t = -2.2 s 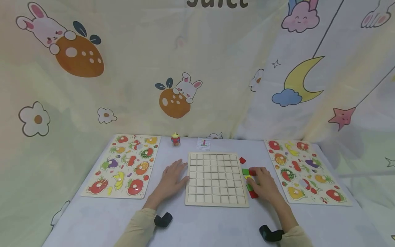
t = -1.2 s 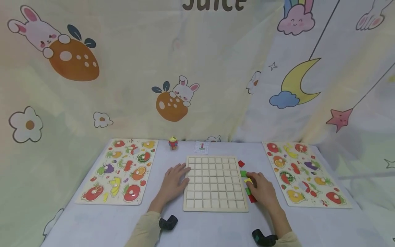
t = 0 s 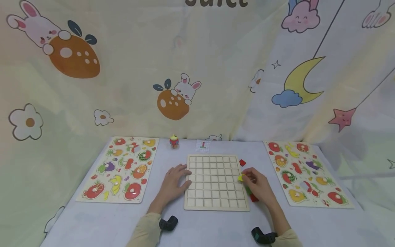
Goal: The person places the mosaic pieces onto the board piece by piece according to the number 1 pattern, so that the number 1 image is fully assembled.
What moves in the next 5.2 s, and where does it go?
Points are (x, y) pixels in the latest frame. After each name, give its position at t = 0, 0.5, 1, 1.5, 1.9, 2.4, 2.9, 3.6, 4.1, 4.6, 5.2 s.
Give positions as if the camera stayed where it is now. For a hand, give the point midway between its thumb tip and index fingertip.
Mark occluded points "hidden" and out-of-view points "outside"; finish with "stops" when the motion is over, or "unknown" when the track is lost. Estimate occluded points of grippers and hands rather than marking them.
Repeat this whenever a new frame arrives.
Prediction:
yellow square tile: (241, 178) (230, 172) (220, 168) (214, 166) (210, 165) (206, 166) stops
right hand: (244, 176) (233, 170) (224, 165) (217, 163) (213, 163) (209, 163) (208, 164) (223, 166) (244, 171) (255, 189) (256, 201)

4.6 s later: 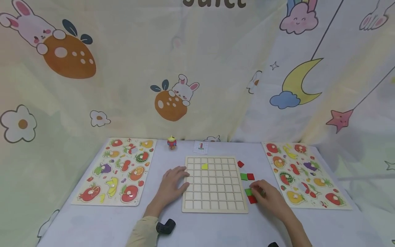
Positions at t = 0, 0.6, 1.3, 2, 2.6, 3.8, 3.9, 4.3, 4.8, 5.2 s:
red square tile: (252, 200) (252, 200) (252, 200) (251, 199) (254, 196) (234, 176) (232, 173) (224, 167) (213, 165) (211, 166)
right hand: (253, 190) (254, 203) (256, 204) (253, 203) (257, 199) (235, 178) (234, 176) (224, 169) (215, 166) (213, 167)

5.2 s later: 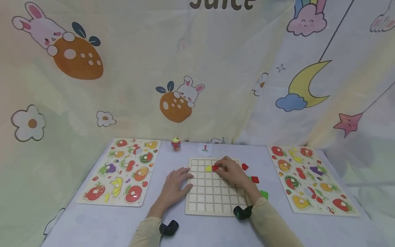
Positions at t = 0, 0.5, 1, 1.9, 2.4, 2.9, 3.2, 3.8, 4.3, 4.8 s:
red square tile: (244, 167) (244, 167) (245, 164) (246, 165) (247, 164) (244, 163) (242, 163) (234, 164) (228, 166) (220, 170)
left hand: (194, 182) (193, 179) (193, 171) stops
right hand: (217, 169) (239, 163) (247, 165) (250, 165) (252, 163) (249, 161) (246, 162) (238, 163) (232, 165) (224, 169)

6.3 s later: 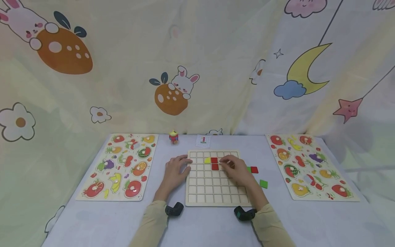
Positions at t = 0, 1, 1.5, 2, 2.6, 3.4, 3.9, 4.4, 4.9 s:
red square tile: (254, 169) (255, 170) (255, 169) (256, 164) (250, 162) (241, 165) (237, 165) (233, 165) (224, 168)
right hand: (223, 164) (254, 164) (256, 170) (256, 166) (250, 164) (241, 166) (237, 167) (232, 168) (224, 172)

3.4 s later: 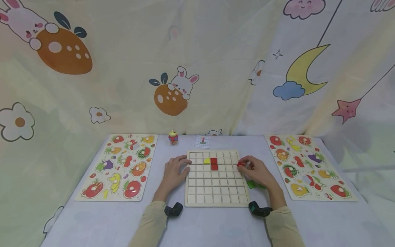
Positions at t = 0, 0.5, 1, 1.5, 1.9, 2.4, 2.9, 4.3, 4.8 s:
red square tile: (241, 165) (236, 165) (232, 165) (223, 169) (220, 171) (215, 173) stops
right hand: (240, 167) (236, 167) (231, 168) (223, 172) (220, 174) (215, 176) (216, 175) (248, 168) (249, 172)

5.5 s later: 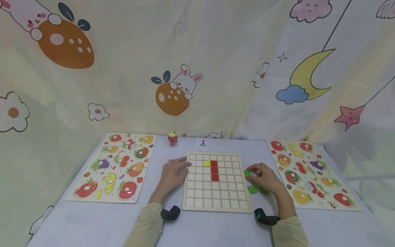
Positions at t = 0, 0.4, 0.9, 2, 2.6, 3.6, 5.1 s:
green square tile: (248, 173) (249, 171) (247, 169) (233, 172) (226, 173) (214, 178) (207, 184)
right hand: (249, 175) (250, 174) (248, 171) (233, 174) (226, 175) (214, 181) (207, 187)

